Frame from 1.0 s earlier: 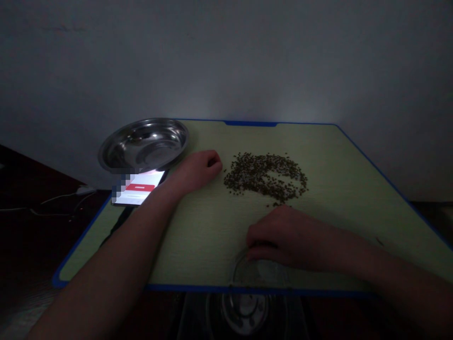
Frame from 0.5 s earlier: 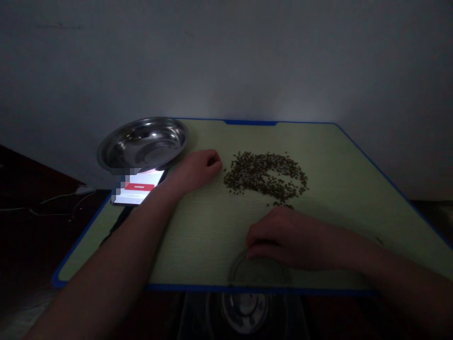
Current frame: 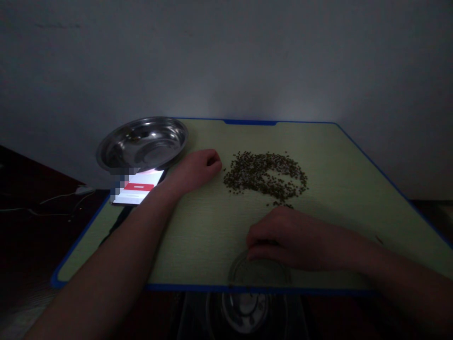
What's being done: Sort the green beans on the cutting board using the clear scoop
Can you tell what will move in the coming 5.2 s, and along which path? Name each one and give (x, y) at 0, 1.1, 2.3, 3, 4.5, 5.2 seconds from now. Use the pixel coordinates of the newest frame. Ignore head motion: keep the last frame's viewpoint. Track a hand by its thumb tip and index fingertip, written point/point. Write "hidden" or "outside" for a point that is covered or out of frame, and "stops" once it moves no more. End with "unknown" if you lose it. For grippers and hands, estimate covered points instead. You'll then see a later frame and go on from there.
clear plastic protractor scoop: (260, 270) (305, 211) (283, 210) (269, 253) (317, 199) (306, 212)
right hand: (248, 256)/(255, 262) (291, 198)/(304, 205) (276, 196)/(283, 202) (258, 238)/(264, 240) (309, 187)/(315, 193) (297, 200)/(306, 206)

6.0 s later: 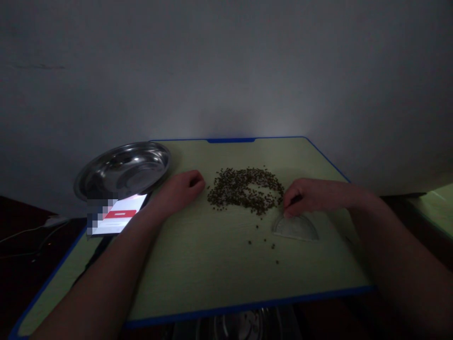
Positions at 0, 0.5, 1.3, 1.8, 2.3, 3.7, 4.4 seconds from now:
clear plastic protractor scoop: (295, 227) (291, 231) (275, 235) (269, 234) (266, 219) (246, 288) (294, 178)
right hand: (285, 219)/(292, 223) (279, 222)/(285, 224) (265, 222)/(270, 226) (259, 221)/(264, 225) (259, 206)/(266, 211) (240, 274)/(250, 276) (290, 169)/(291, 173)

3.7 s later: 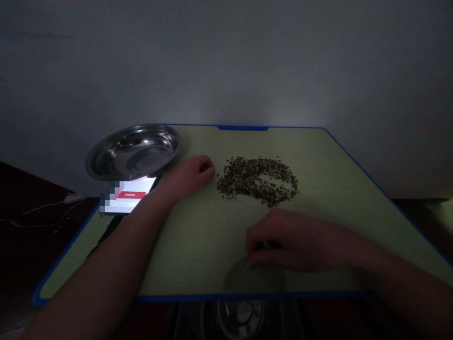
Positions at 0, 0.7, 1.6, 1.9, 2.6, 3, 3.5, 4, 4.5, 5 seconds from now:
clear plastic protractor scoop: (254, 277) (310, 170) (288, 170) (286, 175) (325, 169) (318, 191) (311, 212) (304, 227) (303, 235) (303, 247)
right hand: (249, 263)/(258, 266) (307, 160)/(307, 165) (285, 165)/(286, 171) (284, 164)/(284, 169) (322, 161)/(328, 169) (315, 184)/(319, 189) (312, 203)/(318, 208) (306, 217)/(316, 222) (303, 225)/(312, 229) (304, 236)/(314, 238)

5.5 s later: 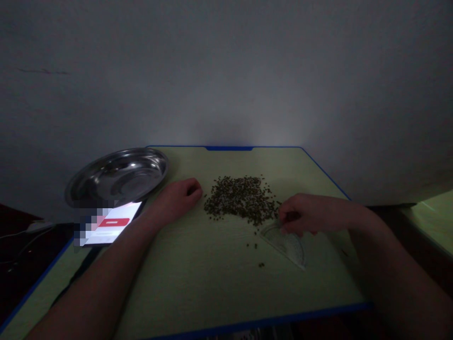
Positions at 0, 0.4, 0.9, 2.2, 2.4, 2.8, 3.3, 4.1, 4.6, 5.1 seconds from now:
clear plastic protractor scoop: (285, 241) (275, 233) (274, 237) (258, 266) (255, 263) (254, 258) (254, 263) (254, 280) (232, 290) (239, 300)
right hand: (285, 231)/(292, 235) (272, 221)/(278, 225) (270, 225)/(275, 228) (251, 250)/(255, 252) (250, 250)/(253, 252) (247, 248)/(251, 250) (248, 251)/(251, 254) (246, 267)/(251, 268) (225, 277)/(226, 280) (232, 282)/(234, 285)

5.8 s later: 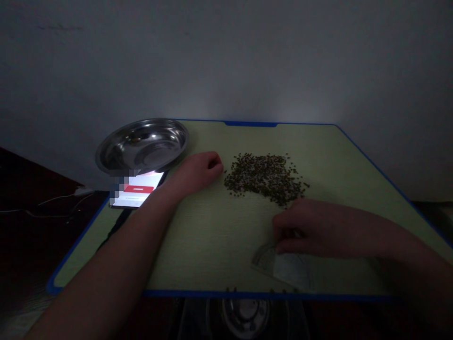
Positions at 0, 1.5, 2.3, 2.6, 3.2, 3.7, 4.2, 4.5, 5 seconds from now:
clear plastic protractor scoop: (282, 266) (255, 276) (267, 214) (292, 177) (271, 180) (266, 183) (264, 191) (261, 198) (261, 214)
right hand: (278, 248)/(288, 250) (247, 261)/(249, 265) (270, 199)/(276, 209) (294, 163)/(295, 173) (271, 167)/(272, 175) (267, 170)/(266, 176) (263, 178)/(262, 185) (261, 185)/(260, 191) (257, 199)/(257, 205)

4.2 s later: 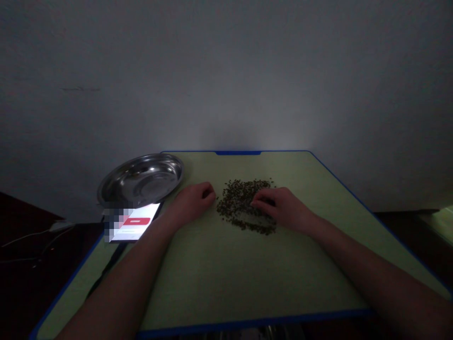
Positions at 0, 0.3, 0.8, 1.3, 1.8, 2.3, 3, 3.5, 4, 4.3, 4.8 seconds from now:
clear plastic protractor scoop: (255, 214) (253, 222) (253, 237) (252, 253) (256, 259) (284, 266) (256, 260) (246, 257) (243, 253) (256, 239) (248, 271)
right hand: (253, 203)/(253, 209) (251, 210)/(251, 215) (249, 224)/(249, 229) (246, 239)/(249, 245) (252, 243)/(257, 249) (276, 254)/(284, 260) (251, 249)/(256, 253) (245, 245)/(247, 251) (239, 240)/(240, 243) (251, 230)/(254, 236) (241, 257)/(243, 262)

